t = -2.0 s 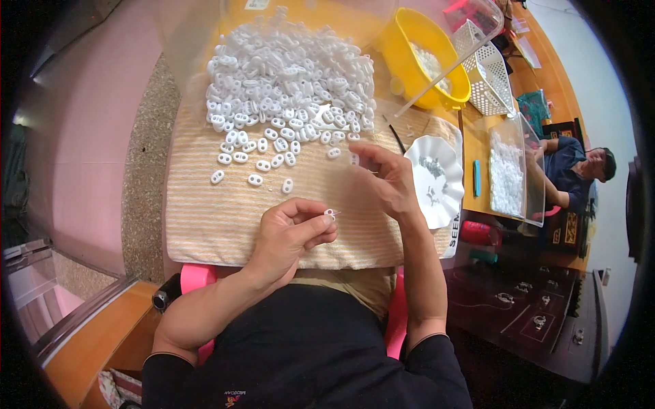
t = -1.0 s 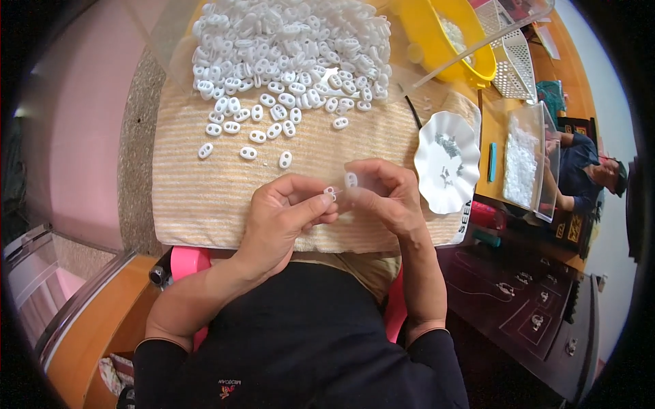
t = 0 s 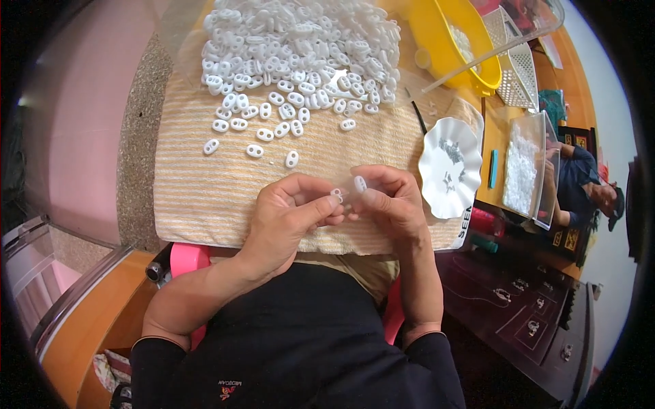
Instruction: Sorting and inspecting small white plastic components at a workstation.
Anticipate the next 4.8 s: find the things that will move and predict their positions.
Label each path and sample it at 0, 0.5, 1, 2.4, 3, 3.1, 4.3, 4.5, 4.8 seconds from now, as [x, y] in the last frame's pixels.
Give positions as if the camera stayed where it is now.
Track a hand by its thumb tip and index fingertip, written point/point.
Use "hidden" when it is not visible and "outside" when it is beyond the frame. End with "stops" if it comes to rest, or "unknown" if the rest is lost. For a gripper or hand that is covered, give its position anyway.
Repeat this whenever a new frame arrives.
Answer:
small white plastic insert: [337, 194] [337, 193] [336, 193] [338, 195] [343, 195] [344, 195] [351, 212] stops
white oval two-hole plastic shell: [360, 184] [355, 188] [354, 188] [347, 195] [351, 193] [351, 193] [355, 214] stops
left hand: [333, 197]/[333, 191] [334, 197]/[334, 191] [335, 195]/[334, 191] [336, 198]/[336, 193] [336, 194]/[339, 190] [336, 194]/[339, 190] [345, 213]/[340, 214] stops
right hand: [365, 191]/[352, 172] [361, 195]/[349, 176] [358, 196]/[349, 176] [347, 207]/[341, 188] [350, 207]/[346, 184] [351, 207]/[346, 184] [350, 228]/[348, 205] [350, 230]/[349, 206] [349, 231]/[346, 209]

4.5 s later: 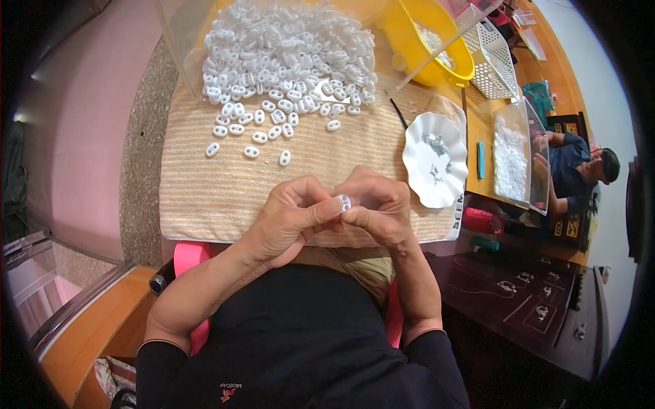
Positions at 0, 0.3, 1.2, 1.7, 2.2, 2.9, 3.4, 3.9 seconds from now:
left hand: [333, 202]/[329, 205] [335, 203]/[329, 206] [337, 197]/[334, 198] [336, 198]/[333, 199] [338, 200]/[335, 200] [322, 182]/[325, 183] [334, 195]/[330, 191] unknown
right hand: [339, 216]/[336, 194] [338, 217]/[334, 198] [461, 73]/[466, 71] [350, 117]/[348, 105] [339, 123]/[339, 117] [335, 195]/[337, 188] [437, 165]/[440, 156] [436, 163]/[436, 152]

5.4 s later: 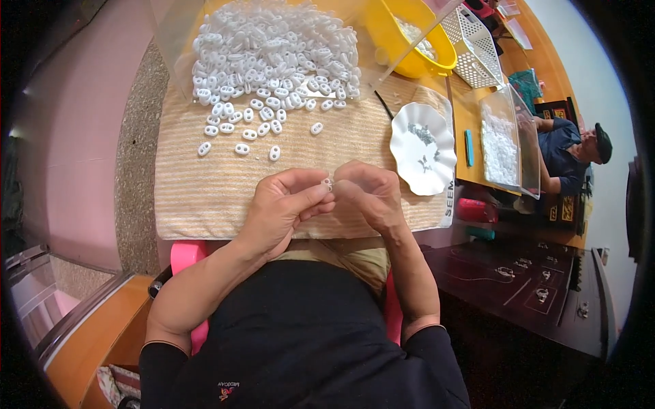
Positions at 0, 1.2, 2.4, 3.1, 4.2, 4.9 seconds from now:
right hand: [340, 187]/[337, 185] [337, 186]/[334, 186] [332, 187]/[329, 191] [336, 182]/[336, 184] [338, 146]/[330, 127] [325, 141]/[322, 132]

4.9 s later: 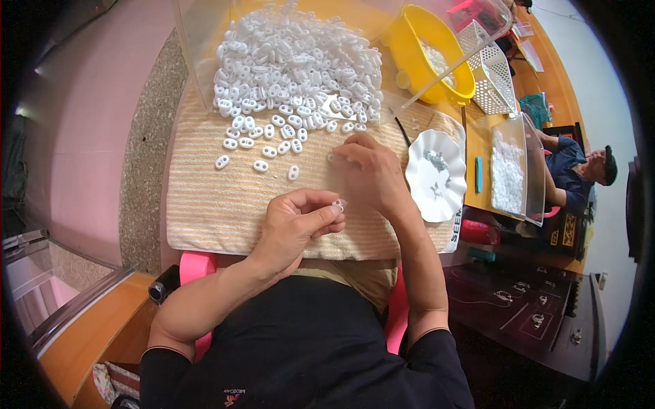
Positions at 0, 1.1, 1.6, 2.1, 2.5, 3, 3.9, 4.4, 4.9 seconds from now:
white oval two-hole plastic shell: [334, 156] hidden [350, 162] [349, 191] [349, 195] [346, 198] [344, 202] [347, 200] [351, 209]
right hand: [342, 163]/[340, 153] [361, 170]/[350, 156] [361, 173]/[350, 154] [352, 204]/[346, 185] [350, 208]/[343, 188] [348, 210]/[341, 190] [346, 211]/[337, 196] [348, 209]/[339, 194] [350, 218]/[341, 199]

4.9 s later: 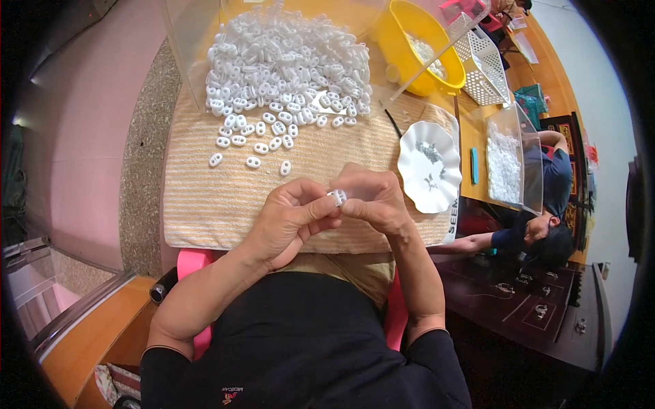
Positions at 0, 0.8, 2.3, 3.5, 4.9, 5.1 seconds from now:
left hand: [328, 197]/[327, 195] [331, 208]/[327, 209] [330, 201]/[329, 203] [324, 198]/[321, 199] [329, 200]/[329, 200] [329, 200]/[329, 200]
right hand: [341, 208]/[331, 190] [337, 221]/[329, 201] [422, 152]/[425, 140] [472, 146]/[484, 137] [358, 124]/[359, 115] [335, 133]/[334, 122]

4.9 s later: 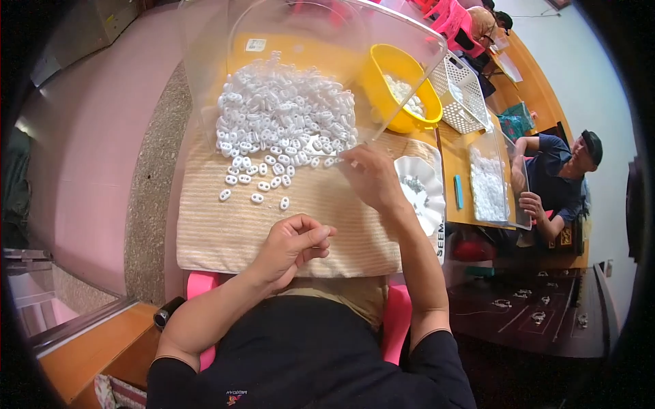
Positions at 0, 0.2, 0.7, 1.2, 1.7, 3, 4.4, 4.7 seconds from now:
right hand: [347, 164]/[347, 156] [327, 173]/[326, 163] [315, 171]/[313, 157] [319, 166]/[316, 156] [318, 151]/[319, 141] [321, 122]/[321, 117] [323, 222]/[320, 214] [322, 225]/[324, 217]

